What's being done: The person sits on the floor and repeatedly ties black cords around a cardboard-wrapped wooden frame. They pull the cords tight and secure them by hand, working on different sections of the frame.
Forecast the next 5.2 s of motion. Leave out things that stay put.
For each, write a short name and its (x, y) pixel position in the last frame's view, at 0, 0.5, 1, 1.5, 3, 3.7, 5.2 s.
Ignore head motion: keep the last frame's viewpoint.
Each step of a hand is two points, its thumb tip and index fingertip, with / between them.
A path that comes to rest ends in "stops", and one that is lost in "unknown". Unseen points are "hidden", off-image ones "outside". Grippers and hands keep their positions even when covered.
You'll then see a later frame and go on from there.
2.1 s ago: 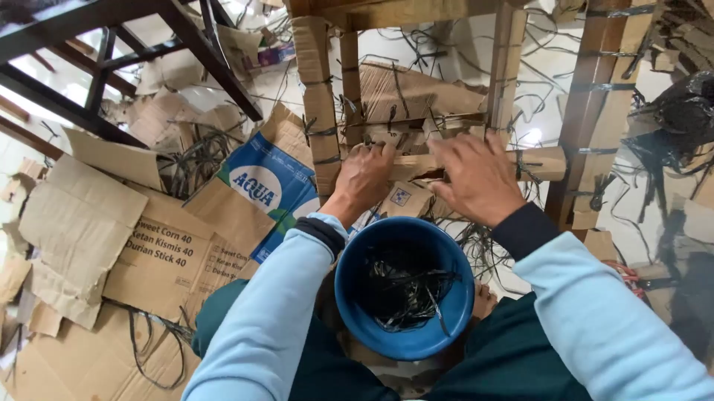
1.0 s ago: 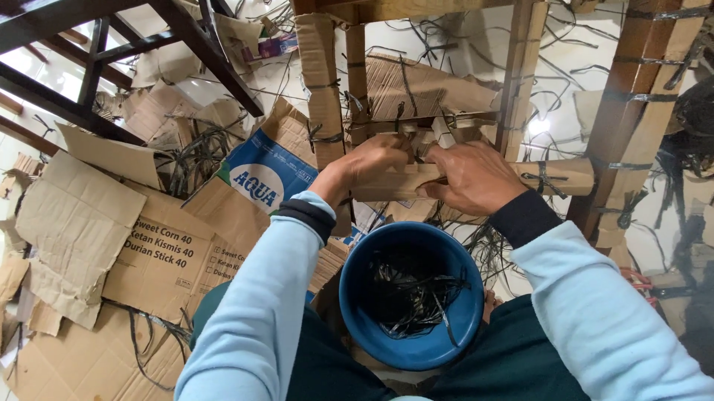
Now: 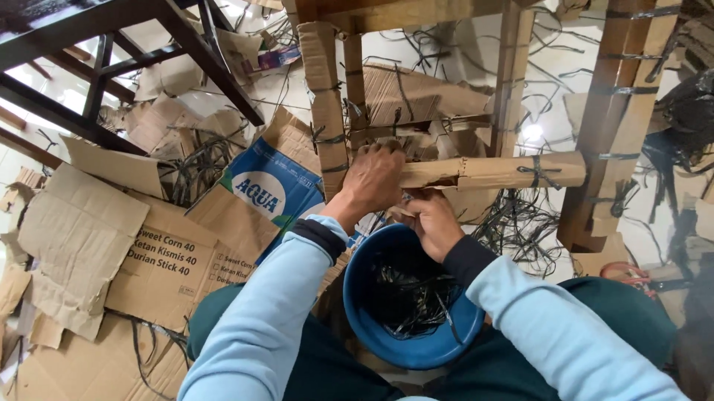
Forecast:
left hand: (392, 186)/(395, 169) (394, 188)/(394, 176) (398, 191)/(408, 142) (408, 197)/(405, 171) (396, 193)/(399, 183) (398, 189)/(398, 171) (399, 189)/(393, 176)
right hand: (397, 204)/(395, 188) (405, 203)/(402, 187) (411, 189)/(406, 182) (406, 199)/(410, 178) (435, 198)/(440, 194) (425, 190)/(422, 180) (433, 173)/(424, 172)

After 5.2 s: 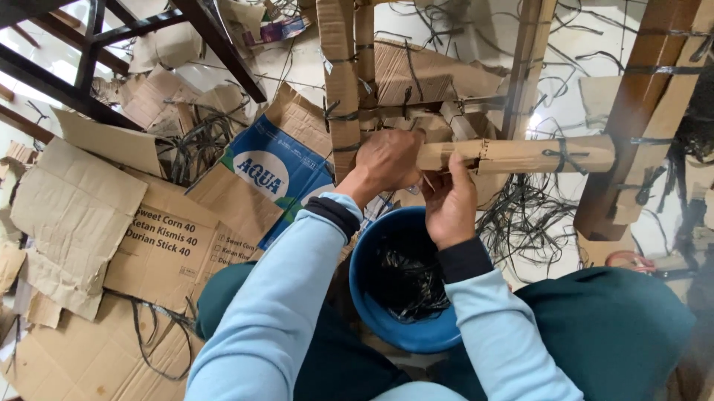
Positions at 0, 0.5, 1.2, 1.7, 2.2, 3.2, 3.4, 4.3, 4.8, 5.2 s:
black plastic cord: hidden hidden (412, 267) (417, 236) (444, 243) (416, 173) (420, 170) (429, 151) stops
left hand: (415, 171)/(410, 156) (428, 147)/(412, 155) (430, 144)/(426, 131) (431, 149)/(416, 152) (427, 141)/(415, 149) (416, 137)/(420, 138) (413, 138)/(420, 134) (423, 156)/(424, 155) (425, 163)/(427, 156) (425, 154)/(427, 155)
right hand: (453, 154)/(442, 153) (449, 147)/(440, 158) (411, 283)/(406, 273) (423, 246)/(418, 246) (446, 217)/(442, 213) (417, 161)/(415, 181) (408, 179)/(409, 196) (432, 155)/(431, 153) (435, 143)/(452, 134) (447, 148)/(461, 137)

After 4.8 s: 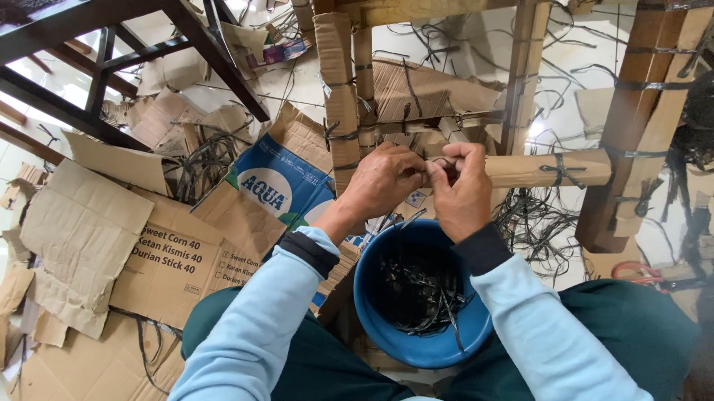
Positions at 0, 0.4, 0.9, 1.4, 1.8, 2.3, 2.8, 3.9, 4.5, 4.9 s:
black plastic cord: (430, 163) (429, 163) (429, 162) (424, 171) (425, 172) (425, 172) (418, 165) stops
left hand: (424, 179)/(426, 173) (423, 171)/(426, 172) (423, 161)/(425, 164) (421, 160)/(422, 164) (422, 164)/(423, 173) (422, 165)/(421, 173) (414, 166)/(415, 158) (406, 160)/(402, 156) (406, 162)/(404, 162) (411, 168)/(406, 167)
right hand: (433, 160)/(449, 151) (445, 165)/(458, 154) (443, 169)/(448, 157) (416, 179)/(420, 172) (426, 173)/(425, 175) (421, 172)/(421, 174) (424, 174)/(424, 179) (428, 202)/(428, 184) (435, 168)/(421, 169) (444, 158)/(431, 156)

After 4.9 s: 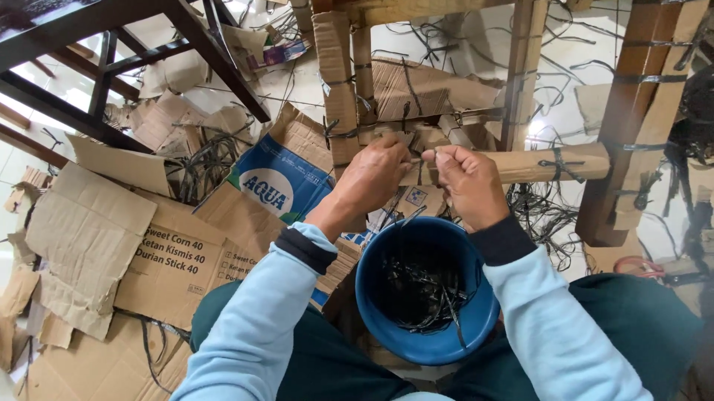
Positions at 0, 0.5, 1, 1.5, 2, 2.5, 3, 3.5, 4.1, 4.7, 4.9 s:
black plastic cord: (419, 164) (414, 178) (415, 182) (432, 179) (425, 168) (423, 168) (418, 162) (416, 162) (416, 162) (418, 167) (416, 169)
left hand: (411, 166)/(406, 165) (404, 167)/(402, 165) (419, 167)/(418, 174) (424, 180)/(427, 173) (424, 176)/(427, 171) (419, 169)/(423, 163) (415, 169)/(414, 153) (411, 177)/(411, 151) (408, 171)/(418, 147) (412, 181)/(409, 176) (411, 179)/(409, 176)
right hand: (443, 155)/(431, 153) (427, 216)/(428, 217) (422, 211)/(414, 207) (447, 174)/(441, 182) (432, 180)/(426, 168) (434, 175)/(431, 183) (421, 180)/(422, 161) (421, 179)/(418, 171) (425, 173)/(419, 172) (426, 173)/(418, 177) (425, 173)/(418, 178)

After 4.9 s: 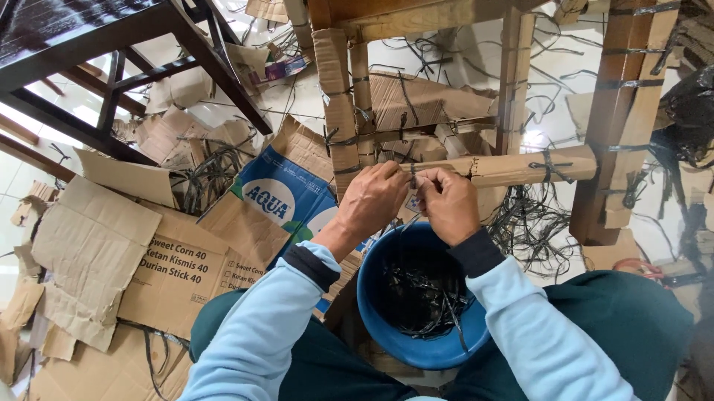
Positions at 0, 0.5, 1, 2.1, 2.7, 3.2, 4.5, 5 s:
left hand: (408, 184)/(406, 181) (406, 180)/(406, 177) (401, 180)/(402, 177) (421, 187)/(419, 173) (423, 180)/(422, 177) (417, 163)/(416, 163) (405, 177)/(401, 179) (399, 174)/(399, 173)
right hand: (422, 178)/(415, 183) (421, 186)/(427, 195) (423, 192)/(428, 199) (429, 190)/(428, 189) (430, 191)/(428, 191) (427, 192)/(426, 192) (428, 191)/(428, 193) (427, 196)/(431, 198)

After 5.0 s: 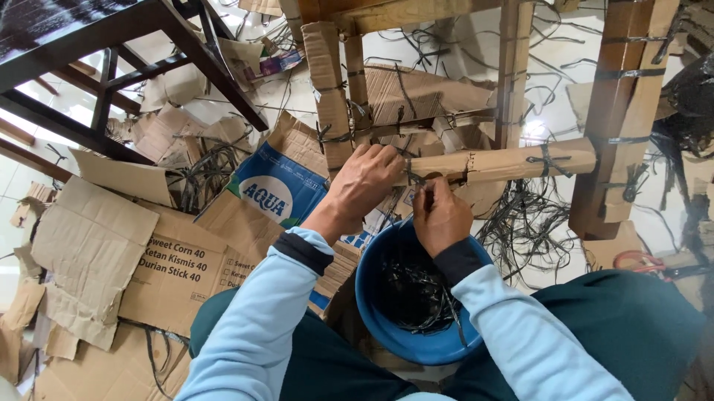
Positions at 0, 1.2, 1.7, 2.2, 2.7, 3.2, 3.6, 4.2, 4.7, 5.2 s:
blue plastic bucket: (425, 291) (428, 293) (423, 281) (438, 269) stops
black plastic cord: hidden hidden hidden hidden hidden hidden hidden (407, 253) (455, 224) (458, 222)
left hand: (394, 169)/(394, 168) (384, 209)/(380, 167) (425, 313)/(417, 276) (422, 283)/(414, 250) (463, 199)/(469, 159) (465, 182)/(469, 152) (472, 193)/(482, 143) (451, 198)/(454, 146) (460, 183)/(444, 190) (456, 217)/(456, 220)
right hand: (423, 190)/(427, 192) (459, 241)/(469, 224) (482, 268)/(488, 264) (502, 264)/(513, 250) (488, 247)/(484, 238) (472, 242)/(469, 236) (444, 243)/(437, 238) (402, 241)/(403, 247) (464, 200)/(458, 203) (467, 198)/(463, 196)

